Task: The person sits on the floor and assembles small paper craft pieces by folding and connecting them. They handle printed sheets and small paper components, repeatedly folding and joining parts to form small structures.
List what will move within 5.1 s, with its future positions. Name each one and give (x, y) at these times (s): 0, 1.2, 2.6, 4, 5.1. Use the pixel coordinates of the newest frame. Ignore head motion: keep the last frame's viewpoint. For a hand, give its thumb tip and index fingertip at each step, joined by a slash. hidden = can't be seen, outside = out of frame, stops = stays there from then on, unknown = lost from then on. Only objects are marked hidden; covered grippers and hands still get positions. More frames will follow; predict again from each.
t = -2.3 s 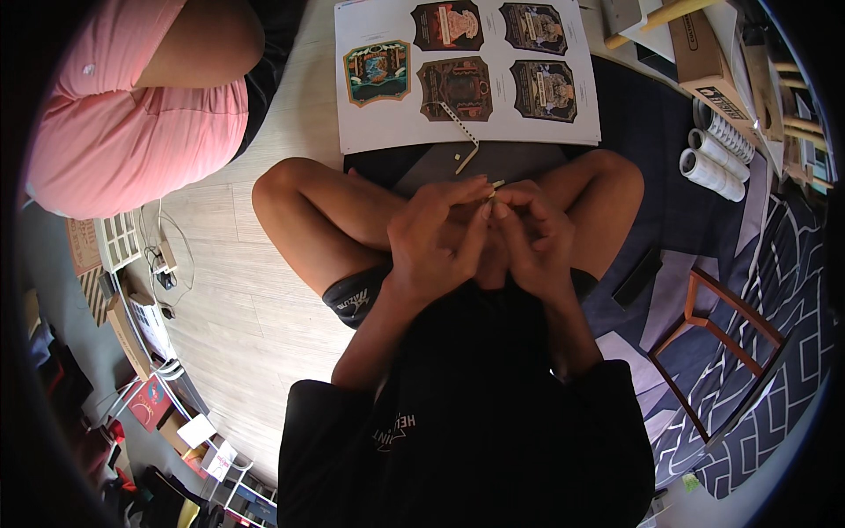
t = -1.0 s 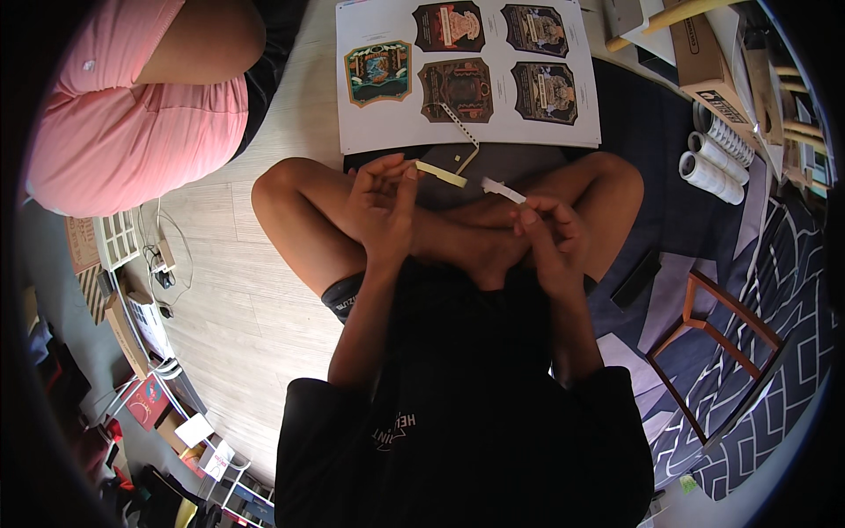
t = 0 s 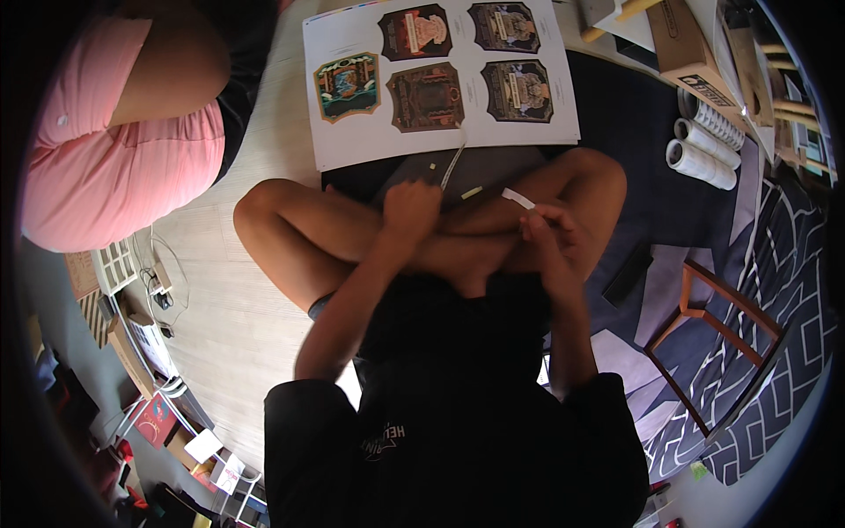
short white sticker strip with black dots: (518, 198) (503, 200) (487, 143) (552, 143) (561, 144)
long dotted sticker strip with bent yellow backing: (450, 169) (419, 196) stops
left hand: (433, 199)/(428, 195) (488, 209)/(492, 202) (476, 139)/(472, 125) (556, 139)/(550, 139) (557, 138)/(545, 119)
right hand: (532, 219)/(529, 206) (519, 213)/(507, 205) (568, 117)/(581, 118) (584, 140)/(578, 137) (577, 140)/(571, 143)

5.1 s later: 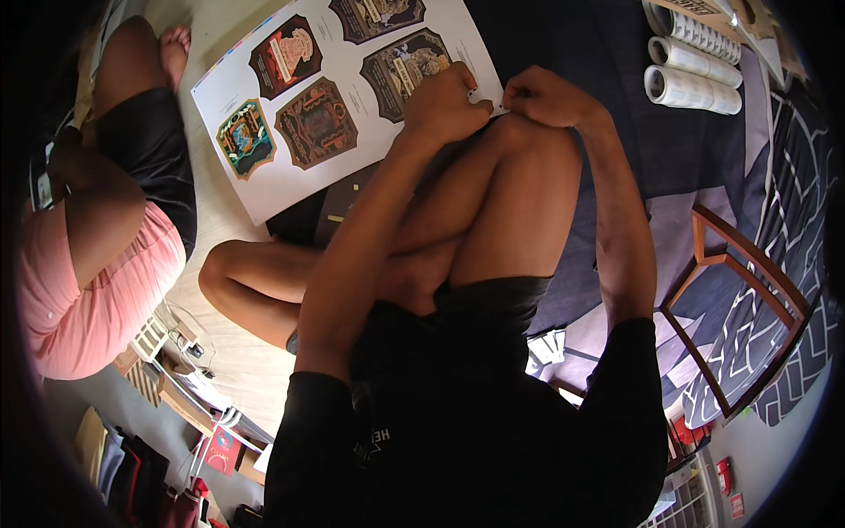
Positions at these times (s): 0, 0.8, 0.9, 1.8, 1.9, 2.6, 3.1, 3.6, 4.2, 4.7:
short white sticker strip with black dots: (494, 112) (501, 109) (501, 109) (364, 166) (346, 180) (288, 225) (191, 243) (185, 251) (188, 253) (214, 222)
left hand: (483, 110)/(466, 89) (489, 110)/(465, 85) (486, 108)/(463, 85) (345, 184)/(364, 161) (332, 197)/(350, 174) (300, 237)/(290, 211) (205, 250)/(185, 235) (195, 259)/(178, 247) (197, 259)/(180, 249) (231, 225)/(208, 214)
right hand: (512, 103)/(509, 105) (505, 102)/(519, 102) (504, 103)/(518, 102) (392, 160)/(395, 147) (361, 183)/(366, 170) (302, 228)/(299, 222) (267, 206)/(266, 205) (273, 201)/(273, 201) (271, 205)/(258, 189) (370, 55)/(396, 13)

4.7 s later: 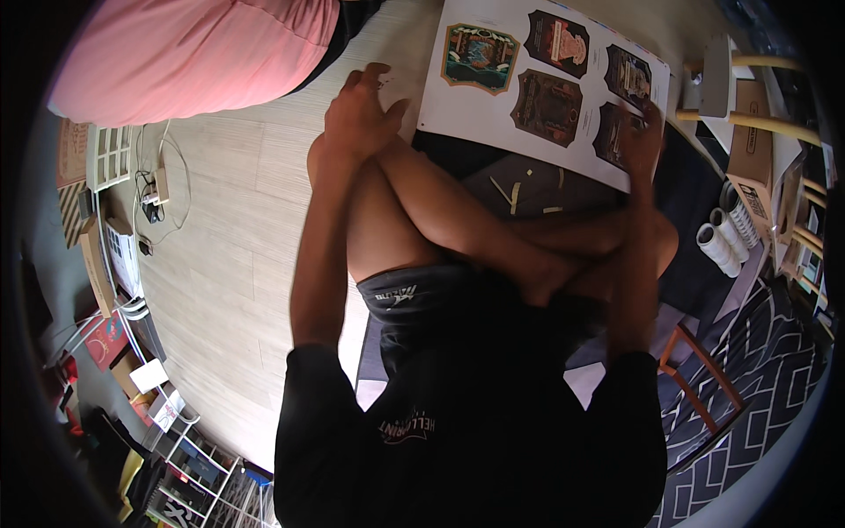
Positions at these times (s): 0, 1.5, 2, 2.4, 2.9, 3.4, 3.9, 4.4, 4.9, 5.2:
short white sticker strip with black dots: (383, 87) (382, 57) (398, 65) (501, 81) (554, 127) (566, 142) (565, 149) (561, 155) (551, 162) (534, 160)
white sheet printed with five ornate labels: (557, 82) (596, 32) outside (591, 0) stops
left hand: (401, 106)/(381, 74) (405, 55)/(384, 48) (425, 61)/(401, 46) (466, 55)/(474, 56) (545, 131)/(542, 110) (554, 149)/(554, 140) (551, 161)/(558, 127) (543, 171)/(555, 128) (538, 180)/(558, 134) (535, 181)/(555, 137)
right hand: (610, 106)/(638, 99) (615, 110)/(611, 73) (616, 18)/outside (563, 72)/(560, 63) (565, 133)/(569, 130) (584, 152)/(584, 143) (584, 163)/(589, 144) (576, 175)/(583, 155) (564, 174)/(567, 160) (557, 174)/(563, 166)

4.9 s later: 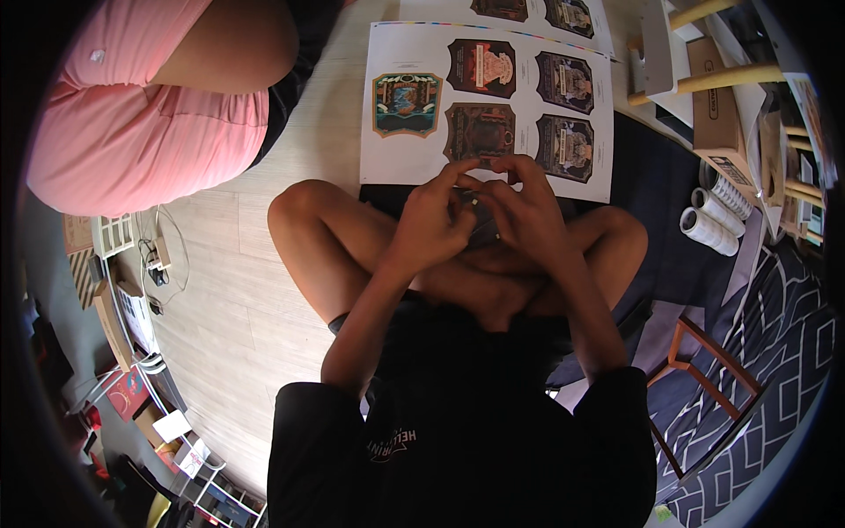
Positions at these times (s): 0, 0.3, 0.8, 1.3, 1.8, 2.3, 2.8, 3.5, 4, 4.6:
short white sticker strip with black dots: (473, 191) (459, 192) (439, 194) (376, 174) (377, 176) (377, 172) (422, 160) (601, 186) (601, 194) (598, 196)
left hand: (465, 211)/(476, 161) (463, 213)/(473, 165) (378, 174)/(380, 147) (356, 177)/(355, 170) (361, 177)/(355, 172) (358, 178)/(349, 170) (364, 177)/(351, 165) (360, 179)/(328, 162) (551, 184)/(542, 167) (591, 192)/(582, 166)
right hand: (491, 199)/(487, 186) (486, 200)/(488, 191) (448, 198)/(453, 197) (386, 173)/(383, 171) (388, 172)/(386, 168) (379, 181)/(378, 171) (419, 172)/(417, 158) (606, 187)/(603, 185) (608, 196)/(606, 196) (605, 198)/(603, 196)

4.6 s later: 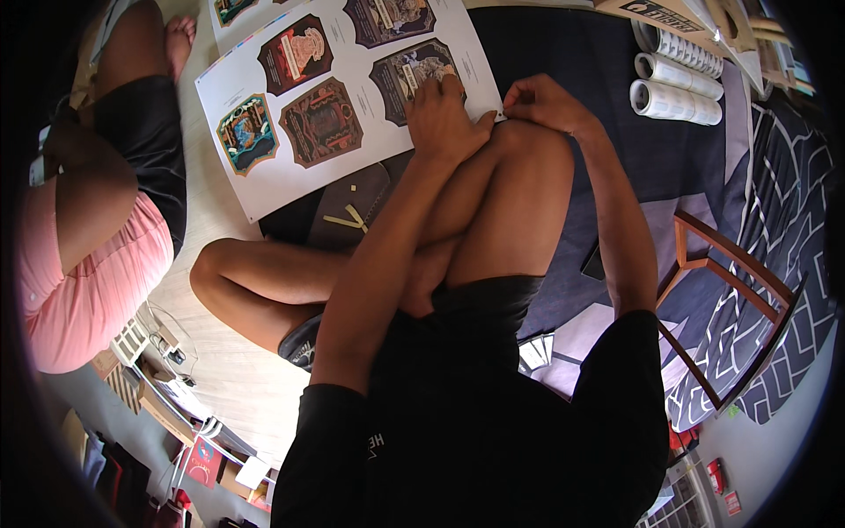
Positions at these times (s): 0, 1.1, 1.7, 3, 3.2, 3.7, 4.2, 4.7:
short white sticker strip with black dots: (500, 114) hidden hidden (398, 100) (313, 151) (267, 207) (253, 216) (252, 213)
white sheet printed with five ornate labels: (343, 79) (343, 79) (339, 80) outside stops
left hand: (486, 115)/(458, 90) (470, 102)/(430, 79) (255, 153)/(223, 164) (207, 56)/(195, 49) (251, 157)/(260, 150) (258, 211)/(259, 206) (225, 221)/(250, 212) (215, 217)/(213, 206)
right hand: (509, 112)/(509, 110) (539, 79)/(547, 75) (544, 79)/(552, 80) (406, 109)/(409, 79) (328, 154)/(323, 130) (277, 204)/(266, 184) (269, 215)/(263, 208) (261, 212)/(259, 208)

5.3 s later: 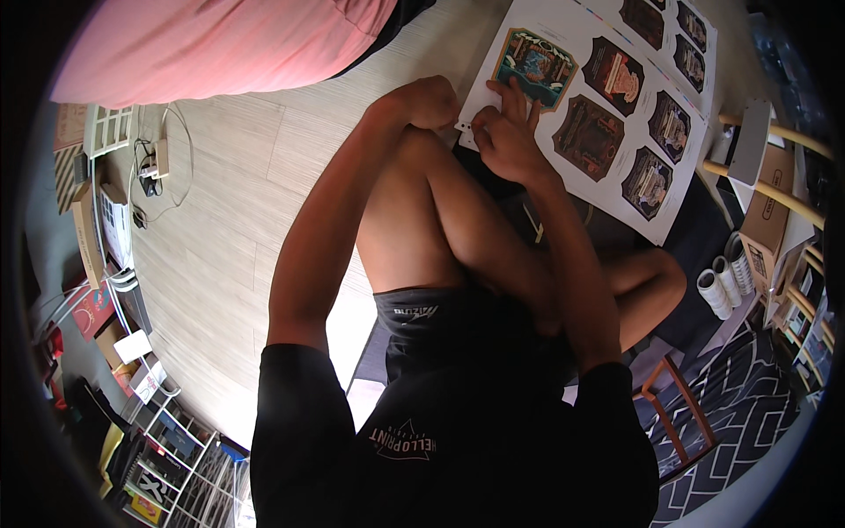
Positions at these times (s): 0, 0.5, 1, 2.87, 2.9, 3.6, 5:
short white sticker strip with black dots: (463, 127) (464, 128) (465, 128) (541, 157) stops
right hand: (481, 130)/(480, 126) (479, 130)/(482, 128) (480, 132)/(483, 127) (549, 163)/(550, 161) stops

